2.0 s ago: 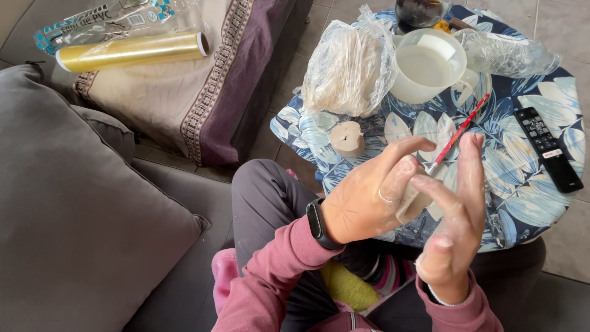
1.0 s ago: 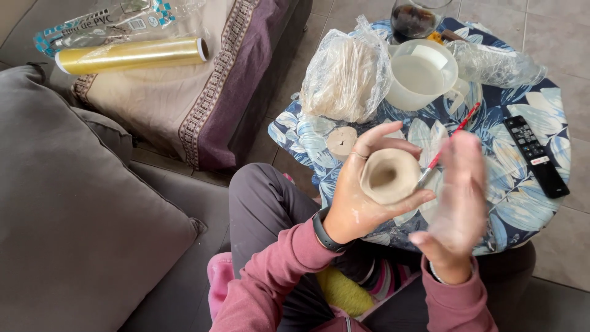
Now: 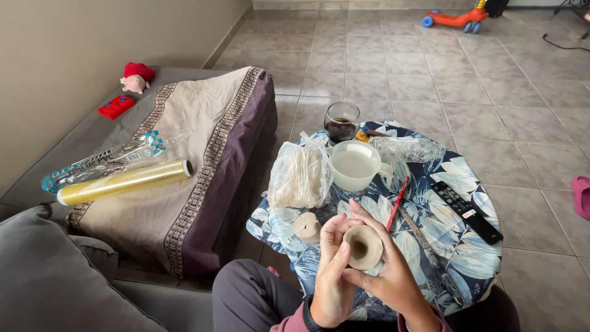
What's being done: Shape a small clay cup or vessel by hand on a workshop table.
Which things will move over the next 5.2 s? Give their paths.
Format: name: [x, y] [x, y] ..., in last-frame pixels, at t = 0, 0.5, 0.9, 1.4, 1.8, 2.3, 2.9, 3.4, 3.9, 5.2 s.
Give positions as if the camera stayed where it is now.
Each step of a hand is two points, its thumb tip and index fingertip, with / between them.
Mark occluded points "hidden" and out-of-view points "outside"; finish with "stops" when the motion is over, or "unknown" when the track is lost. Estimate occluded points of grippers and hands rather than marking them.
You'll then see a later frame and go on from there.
small hollow clay cup: [361, 247] [387, 251] [392, 272] [368, 274] [352, 271] [366, 280] [347, 269] [325, 260] [339, 265] [355, 265]
left hand: [347, 246]/[344, 216] [355, 257]/[359, 219] [387, 299]/[393, 243] [388, 281]/[372, 238] [376, 275]/[358, 238] [378, 289]/[374, 254] [368, 276]/[352, 243] [345, 252]/[316, 233] [362, 270]/[336, 231] [365, 258]/[357, 226]
right hand: [338, 275]/[355, 211] [371, 272]/[372, 224] [375, 296]/[370, 249] [370, 295]/[368, 227] [368, 305]/[361, 237] [381, 312]/[353, 258] [382, 300]/[348, 248] [334, 298]/[342, 230] [370, 302]/[352, 243] [367, 269]/[368, 248]

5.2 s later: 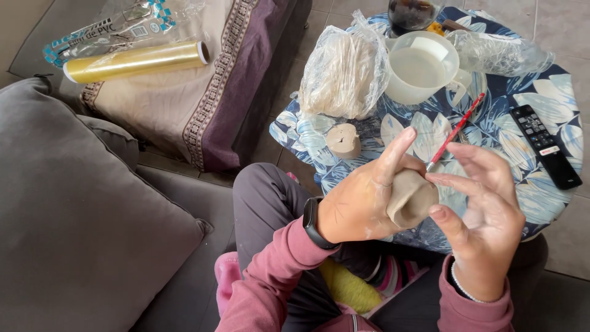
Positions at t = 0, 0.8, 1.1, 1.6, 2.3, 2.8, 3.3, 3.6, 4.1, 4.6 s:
small hollow clay cup: [411, 198] [412, 209] [420, 212] [419, 205] [395, 189] [396, 183] [410, 185] [427, 191] [434, 212] [423, 203]
left hand: [423, 190]/[429, 152] [425, 202]/[397, 152] [441, 209]/[415, 164] [443, 198]/[426, 175] [415, 183]/[365, 161] [419, 184]/[361, 151] [428, 192]/[401, 146] [439, 196]/[435, 151] [446, 208]/[451, 183] [446, 202]/[418, 155]
right hand: [426, 205]/[431, 179] [455, 226]/[429, 189] [432, 206]/[427, 194] [428, 198]/[433, 191] [416, 199]/[424, 182] [397, 219]/[419, 166] [392, 218]/[445, 147] [403, 214]/[461, 144] [443, 201]/[466, 153] [446, 194]/[451, 155]

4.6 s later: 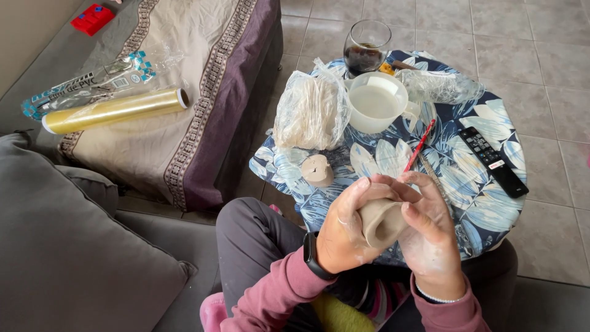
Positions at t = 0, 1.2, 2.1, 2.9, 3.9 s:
small hollow clay cup: [383, 221] [360, 209] [383, 246] [386, 239] [380, 218]
left hand: [403, 219]/[368, 180] [382, 212]/[319, 166] [393, 264]/[374, 164] [394, 253]/[373, 158] [384, 246]/[390, 194]
right hand: [401, 212]/[401, 178] [435, 231]/[395, 189] [451, 229]/[377, 221] [446, 207]/[377, 221] [424, 261]/[415, 200]

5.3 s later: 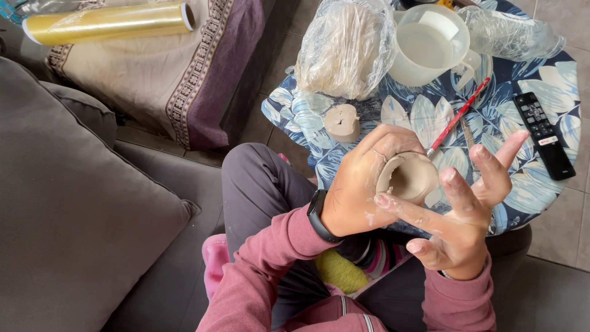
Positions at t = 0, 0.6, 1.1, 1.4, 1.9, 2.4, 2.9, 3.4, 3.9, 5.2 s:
small hollow clay cup: [407, 180] [401, 189] [408, 219] [409, 229] [414, 241] [402, 153] [410, 143] [424, 149] [417, 163] [394, 171]
left hand: [419, 198]/[422, 153] [421, 204]/[421, 163] [420, 250]/[439, 204] [417, 253]/[440, 214] [423, 238]/[420, 236] [416, 200]/[388, 82] [430, 183]/[379, 83] [434, 174]/[403, 115] [412, 187]/[421, 138] [397, 186]/[383, 164]
right hand: [404, 245]/[380, 196] [448, 253]/[420, 187] [475, 262]/[454, 194] [494, 278]/[420, 214] [487, 271]/[411, 205] [458, 188]/[467, 120] [429, 185]/[455, 143] [444, 160]/[447, 142] [494, 180]/[483, 124] [404, 200]/[397, 173]

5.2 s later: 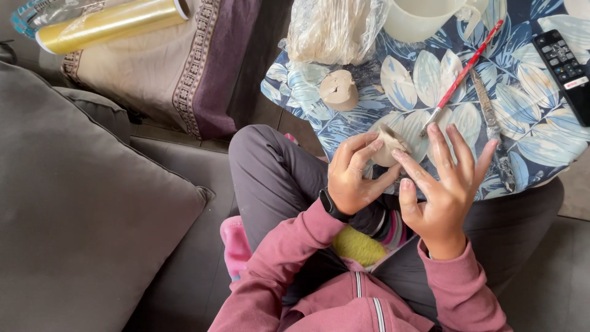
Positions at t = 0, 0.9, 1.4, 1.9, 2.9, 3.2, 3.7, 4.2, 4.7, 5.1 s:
small hollow clay cup: [388, 148] [392, 155] [394, 162] [396, 160] [396, 152] [421, 173] [456, 239] [448, 218] [445, 218] [437, 204]
left hand: [396, 163]/[377, 141] [407, 185]/[370, 144] [404, 182]/[395, 155] [414, 187]/[401, 161] [373, 155]/[392, 142] [404, 213]/[397, 146] [444, 286]/[451, 220] [437, 250]/[432, 187] [442, 245]/[438, 178] [425, 227]/[420, 166]
right hand: [401, 177]/[393, 149] [399, 188]/[394, 157] [405, 189]/[402, 161] [406, 171]/[398, 146] [447, 213]/[471, 167] [430, 235]/[472, 205] [429, 253]/[467, 240] [416, 264]/[464, 217] [427, 249]/[465, 242] [410, 277]/[446, 210]

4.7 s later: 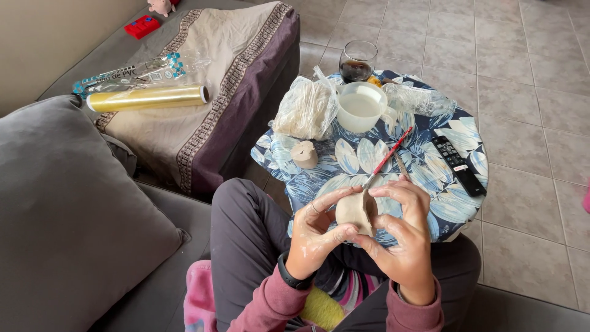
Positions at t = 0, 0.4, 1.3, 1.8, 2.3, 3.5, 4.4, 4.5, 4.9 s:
small hollow clay cup: [356, 213] [351, 205] [346, 211] [324, 213] [326, 220] [330, 223] [345, 210] [347, 211] [348, 219]
left hand: [356, 232]/[353, 192] [347, 223]/[343, 185] [325, 202]/[341, 185] [297, 196]/[315, 199] [309, 204]/[321, 190] [319, 208]/[325, 188] [330, 194]/[346, 182] [331, 194]/[346, 181] [326, 191]/[347, 183]
right hand: [348, 236]/[370, 233] [338, 255]/[357, 211] [336, 225]/[355, 226] [328, 236]/[326, 219] [337, 227]/[329, 200] [339, 221]/[333, 209] [348, 205]/[342, 192] [350, 203]/[344, 191] [356, 203]/[339, 204]

